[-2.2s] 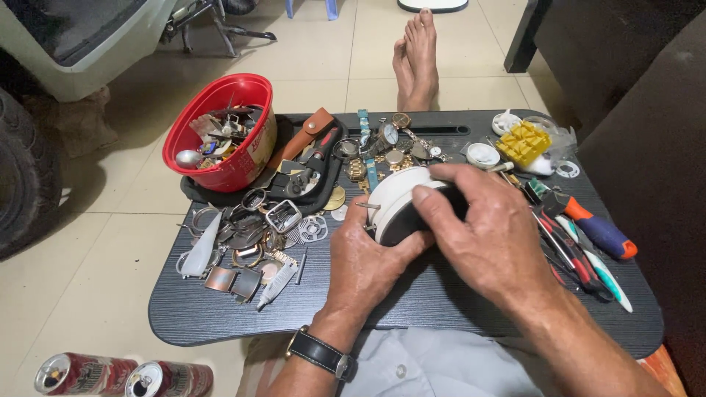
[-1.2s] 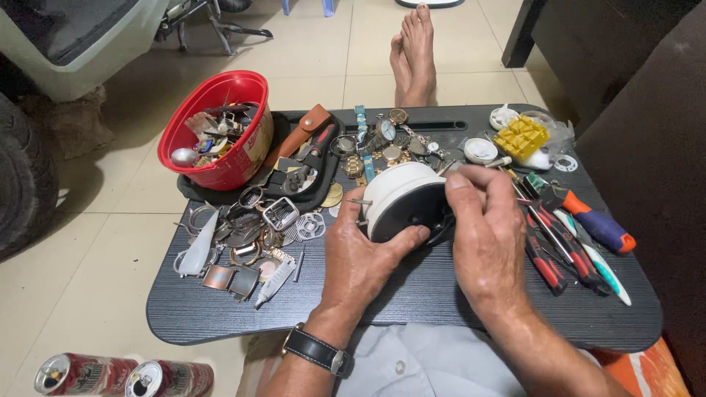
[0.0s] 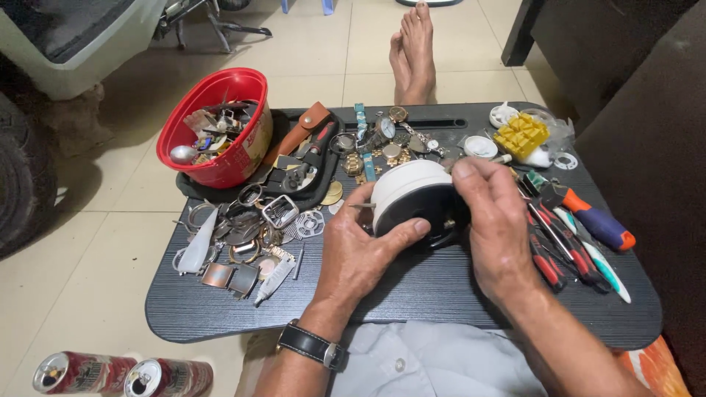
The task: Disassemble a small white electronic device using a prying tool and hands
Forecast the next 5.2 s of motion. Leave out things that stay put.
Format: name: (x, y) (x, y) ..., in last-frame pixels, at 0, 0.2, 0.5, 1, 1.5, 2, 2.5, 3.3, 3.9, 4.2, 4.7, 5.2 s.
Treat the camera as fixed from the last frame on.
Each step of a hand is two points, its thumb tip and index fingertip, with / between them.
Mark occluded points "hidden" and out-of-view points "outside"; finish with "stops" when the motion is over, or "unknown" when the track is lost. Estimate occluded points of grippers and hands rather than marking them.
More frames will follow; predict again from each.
left hand: (427, 227)/(388, 186) (427, 229)/(389, 188) (426, 224)/(385, 185) (424, 225)/(385, 186) (418, 220)/(351, 176) (429, 224)/(375, 186) (428, 220)/(374, 187) (419, 223)/(368, 193) (412, 230)/(382, 196) (417, 237)/(390, 183) (409, 230)/(390, 196) (412, 232)/(388, 180)
right hand: (455, 165)/(452, 159) (457, 148)/(459, 144) (462, 158)/(458, 159) (474, 148)/(472, 150) (436, 174)/(431, 150) (436, 160)/(430, 152) (452, 181)/(446, 170) (454, 209)/(443, 185) (413, 208)/(423, 167) (436, 188)/(446, 169) (389, 197)/(408, 166) (394, 195)/(415, 172)

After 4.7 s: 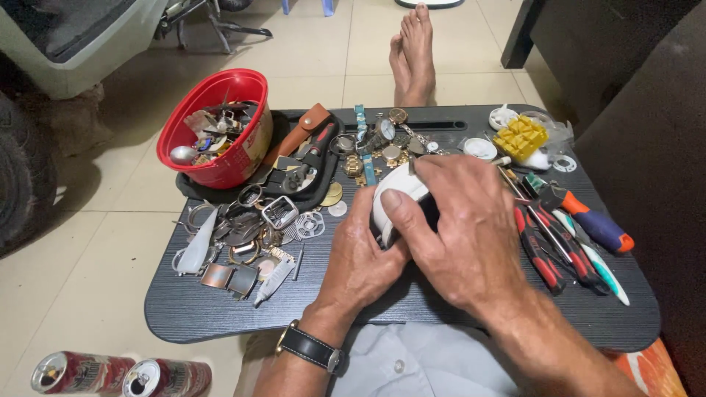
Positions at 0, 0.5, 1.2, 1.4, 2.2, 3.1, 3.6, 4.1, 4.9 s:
left hand: (412, 232)/(393, 198) (415, 234)/(392, 183) (413, 241)/(394, 179) (421, 241)/(397, 183) (423, 239)/(399, 182) stops
right hand: (393, 199)/(412, 169) (398, 197)/(419, 175) (413, 193)/(423, 168) (426, 176)/(431, 163) (425, 180)/(430, 167) (420, 201)/(422, 187) (433, 189)/(436, 177) (452, 180)/(445, 175) (434, 181)/(428, 167)

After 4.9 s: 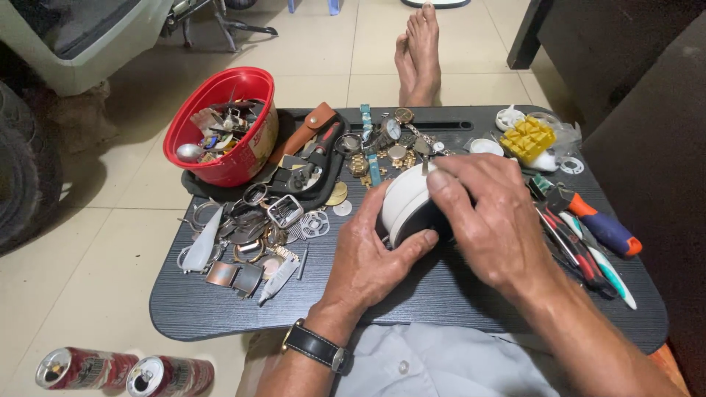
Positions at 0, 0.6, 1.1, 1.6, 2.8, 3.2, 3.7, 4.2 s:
right hand: (439, 180)/(433, 167) (457, 169)/(441, 173) (457, 165)/(434, 175) (440, 175)/(422, 177) (452, 166)/(439, 172) (451, 172)/(439, 170) (452, 178)/(442, 174) (464, 187)/(455, 174)

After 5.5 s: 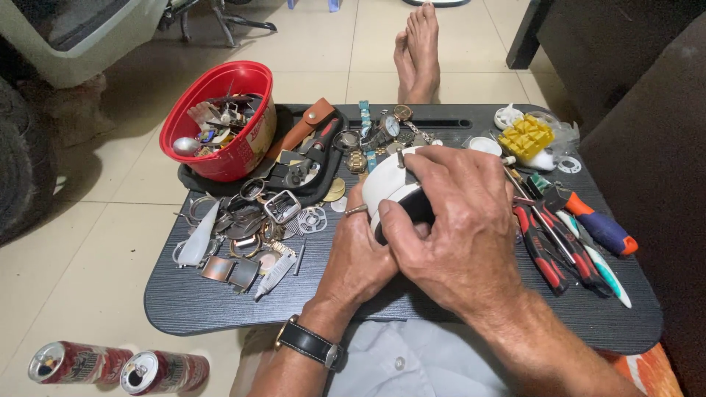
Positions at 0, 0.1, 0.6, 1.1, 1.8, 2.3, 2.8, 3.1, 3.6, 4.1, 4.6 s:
left hand: (422, 231)/(385, 183) (419, 230)/(381, 179) (405, 234)/(385, 189) (422, 240)/(389, 195) (426, 235)/(394, 190) (425, 238)/(391, 192) (426, 237)/(389, 198) (411, 234)/(396, 186) (419, 234)/(396, 191) (410, 229)/(399, 187) (418, 236)/(402, 189)
right hand: (391, 208)/(405, 163) (383, 212)/(402, 161) (405, 204)/(420, 170) (436, 178)/(444, 173) (453, 159)/(448, 191) (455, 166)/(447, 202) (448, 168)/(439, 174) (397, 202)/(400, 184) (410, 203)/(413, 177) (382, 210)/(388, 195) (399, 207)/(402, 193)

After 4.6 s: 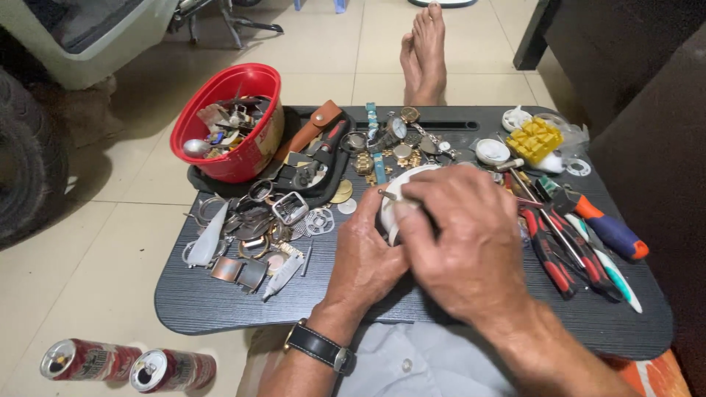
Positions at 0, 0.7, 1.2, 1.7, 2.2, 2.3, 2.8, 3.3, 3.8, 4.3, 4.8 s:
round white clock with black back: (410, 205) (424, 208) (421, 206) (418, 207) (417, 208) (418, 208) (418, 209) (422, 202) stops
left hand: (421, 237)/(405, 190) (430, 241)/(397, 200) (427, 240)/(391, 199) (426, 239)/(396, 200) (429, 242)/(401, 192) (431, 242)/(395, 205) (431, 243)/(393, 193) (438, 231)/(398, 189) (433, 231)/(404, 186) stops
right hand: (403, 208)/(405, 195) (462, 167)/(450, 199) (463, 160)/(450, 197) (453, 180)/(449, 177) (414, 187)/(431, 156) (444, 177)/(437, 184) (419, 189)/(436, 166) (428, 189)/(443, 161) (422, 187)/(432, 174) (448, 157)/(448, 195) (451, 162)/(445, 169)

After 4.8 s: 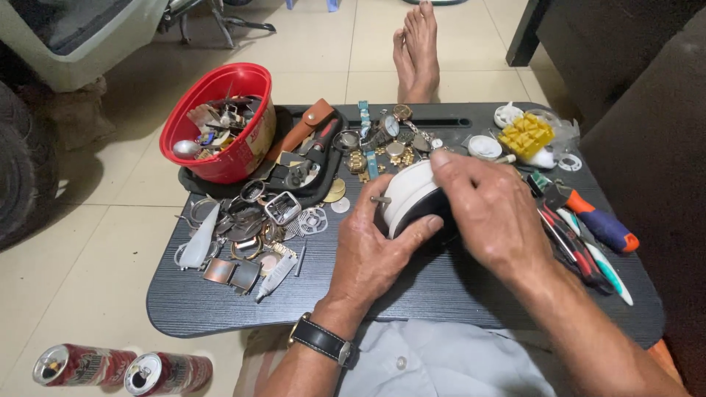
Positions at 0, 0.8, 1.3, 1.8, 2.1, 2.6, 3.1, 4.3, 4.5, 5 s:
right hand: (446, 158)/(442, 166) (450, 152)/(448, 195) (445, 165)/(429, 170) (456, 165)/(445, 177) (433, 167)/(419, 170) (452, 159)/(453, 198) (454, 153)/(444, 187) (460, 162)/(461, 211) (462, 157)/(465, 214) (442, 177)/(426, 183)

